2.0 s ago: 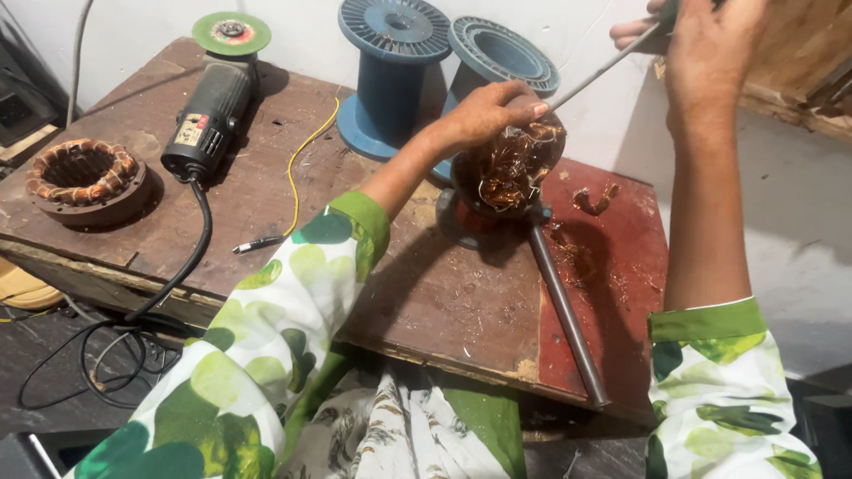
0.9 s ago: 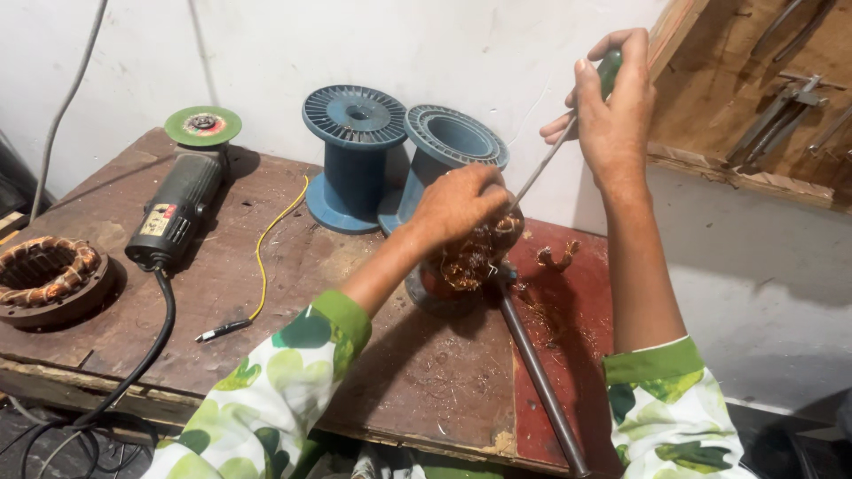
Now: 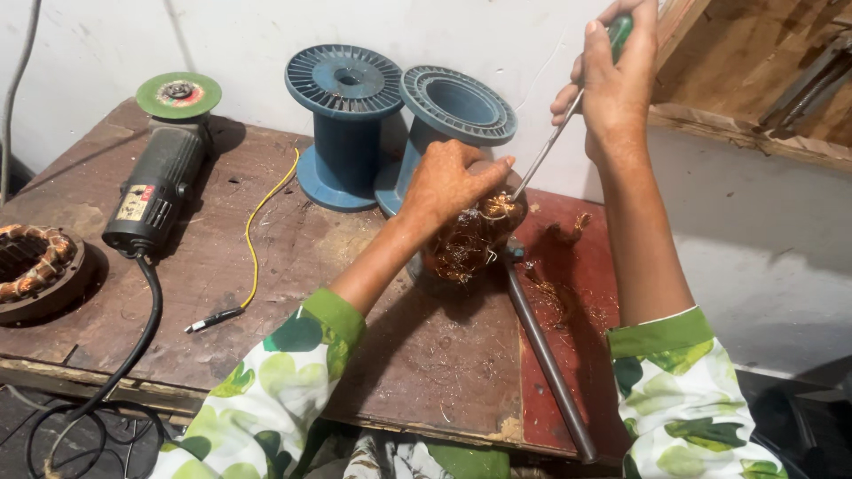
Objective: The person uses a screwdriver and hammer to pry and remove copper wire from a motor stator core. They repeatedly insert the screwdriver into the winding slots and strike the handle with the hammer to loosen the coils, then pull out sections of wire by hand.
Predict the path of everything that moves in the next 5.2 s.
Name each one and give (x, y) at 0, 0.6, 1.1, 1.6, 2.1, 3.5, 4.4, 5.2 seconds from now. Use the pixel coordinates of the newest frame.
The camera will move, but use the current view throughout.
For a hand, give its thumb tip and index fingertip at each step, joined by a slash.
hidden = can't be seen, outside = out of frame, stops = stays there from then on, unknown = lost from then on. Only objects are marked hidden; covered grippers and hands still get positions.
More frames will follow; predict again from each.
green-handled screwdriver: (575, 106) (604, 160) (616, 187) (549, 136) (531, 190) (513, 258) (571, 188) (573, 222)
motor stator core with frayed copper windings: (475, 229) (472, 229) (473, 227) (475, 241) (478, 234) (487, 226) (492, 233) (480, 231)
left hand: (507, 165)/(488, 178) (495, 158)/(485, 184) (502, 156)/(492, 176) (508, 169)/(493, 181) (502, 157)/(498, 167) (504, 149)/(498, 163) (512, 158)/(505, 167) (509, 156)/(500, 178)
right hand: (596, 21)/(603, 16) (675, 92)/(691, 87) (668, 139)/(690, 137) (538, 69)/(547, 61) (558, 114)/(568, 110) (509, 237)/(534, 259) (602, 130)/(606, 135) (608, 209)/(624, 206)

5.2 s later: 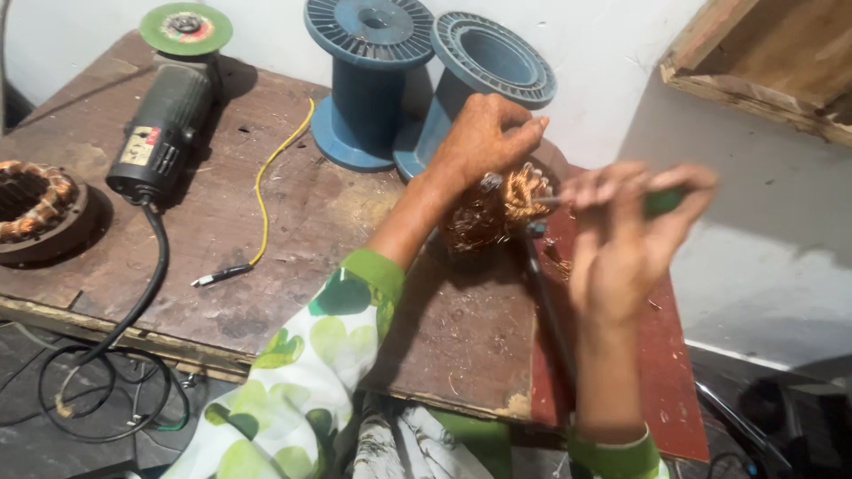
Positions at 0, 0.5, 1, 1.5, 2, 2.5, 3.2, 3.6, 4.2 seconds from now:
green-handled screwdriver: (606, 201) (621, 123) (609, 141) (579, 143) (598, 160) (583, 221) (589, 152) (583, 131) (578, 122)
motor stator core with frayed copper windings: (499, 202) (503, 210) (499, 221) (506, 223) (505, 206) (508, 207) (501, 191) (504, 193) (497, 197)
left hand: (539, 123)/(525, 146) (549, 135)/(535, 151) (541, 147)/(529, 169) (538, 150)/(520, 175) (535, 127)/(525, 128) (549, 131)/(533, 140) (539, 107)/(520, 133) (552, 118)/(558, 113) (547, 129)/(527, 139)
right hand: (647, 190)/(664, 187) (681, 13)/(686, 22) (646, 37)/(653, 40) (577, 45)/(580, 48) (579, 127)/(608, 131) (561, 195)/(592, 203) (618, 109)/(587, 131) (619, 75)/(583, 119) (618, 65)/(585, 115)

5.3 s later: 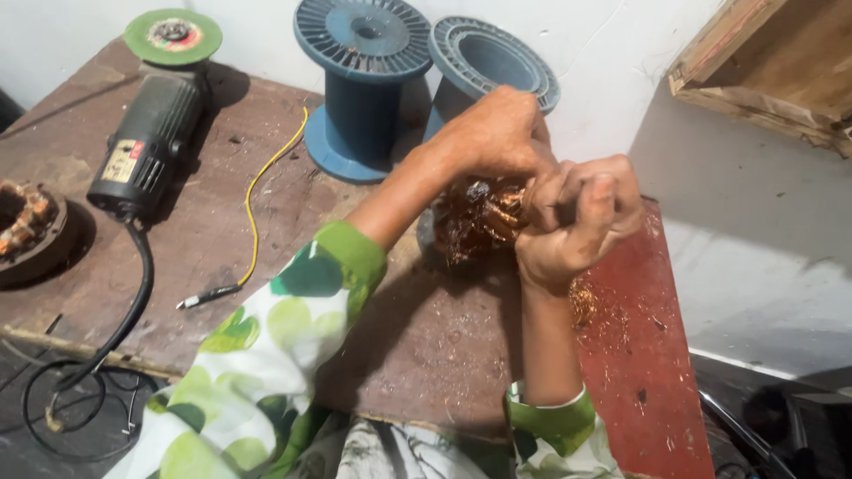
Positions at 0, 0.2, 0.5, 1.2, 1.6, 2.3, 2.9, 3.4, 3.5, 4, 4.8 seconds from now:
green-handled screwdriver: (566, 209) (550, 178) (756, 191) (678, 144) (666, 139) (567, 154) (654, 128) (642, 166) (648, 156) (641, 99) (631, 113)
motor stator core with frayed copper windings: (485, 210) (481, 199) (493, 192) (504, 199) (500, 196) (501, 217) (500, 205) (497, 197) (498, 196) (506, 207) (504, 197)
left hand: (540, 167)/(540, 149) (534, 146)/(529, 137) (550, 127)/(526, 129) (514, 140)/(508, 134) (530, 133)/(527, 130) (549, 125)/(519, 161) (538, 113)/(510, 156) (532, 102)/(505, 142) (532, 104)/(507, 144) (549, 119)/(522, 152) (543, 110)/(512, 142)
right hand: (598, 165)/(563, 194) (584, 146)/(558, 187) outside outside/(781, 143) outside/(758, 126) (695, 11)/(653, 57) (844, 77)/(736, 107) (829, 129)/(732, 150) (837, 110)/(743, 134) outside/(724, 2) outside/(693, 53)

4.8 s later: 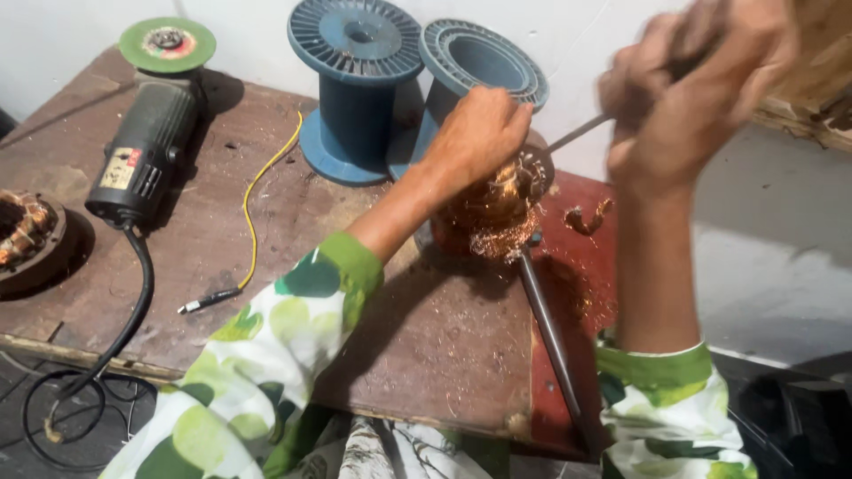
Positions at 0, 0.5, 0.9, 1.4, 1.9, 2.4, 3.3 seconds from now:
green-handled screwdriver: (619, 110) (570, 190) (579, 174) (568, 111) (618, 98) (567, 224) (491, 248)
motor stator core with frayed copper windings: (498, 196) (482, 226) (485, 218) (487, 198) (497, 190) (503, 198) (499, 192)
left hand: (533, 110)/(505, 142) (528, 129)/(510, 163) (533, 121)/(513, 149) (527, 104)/(514, 134) (533, 113)/(510, 133) stops
right hand: outside/(675, 51) (573, 156)/(563, 191) (566, 136)/(568, 166) (587, 61)/(573, 105) outside/(688, 44) (573, 197)/(563, 223) (452, 270)/(465, 283)

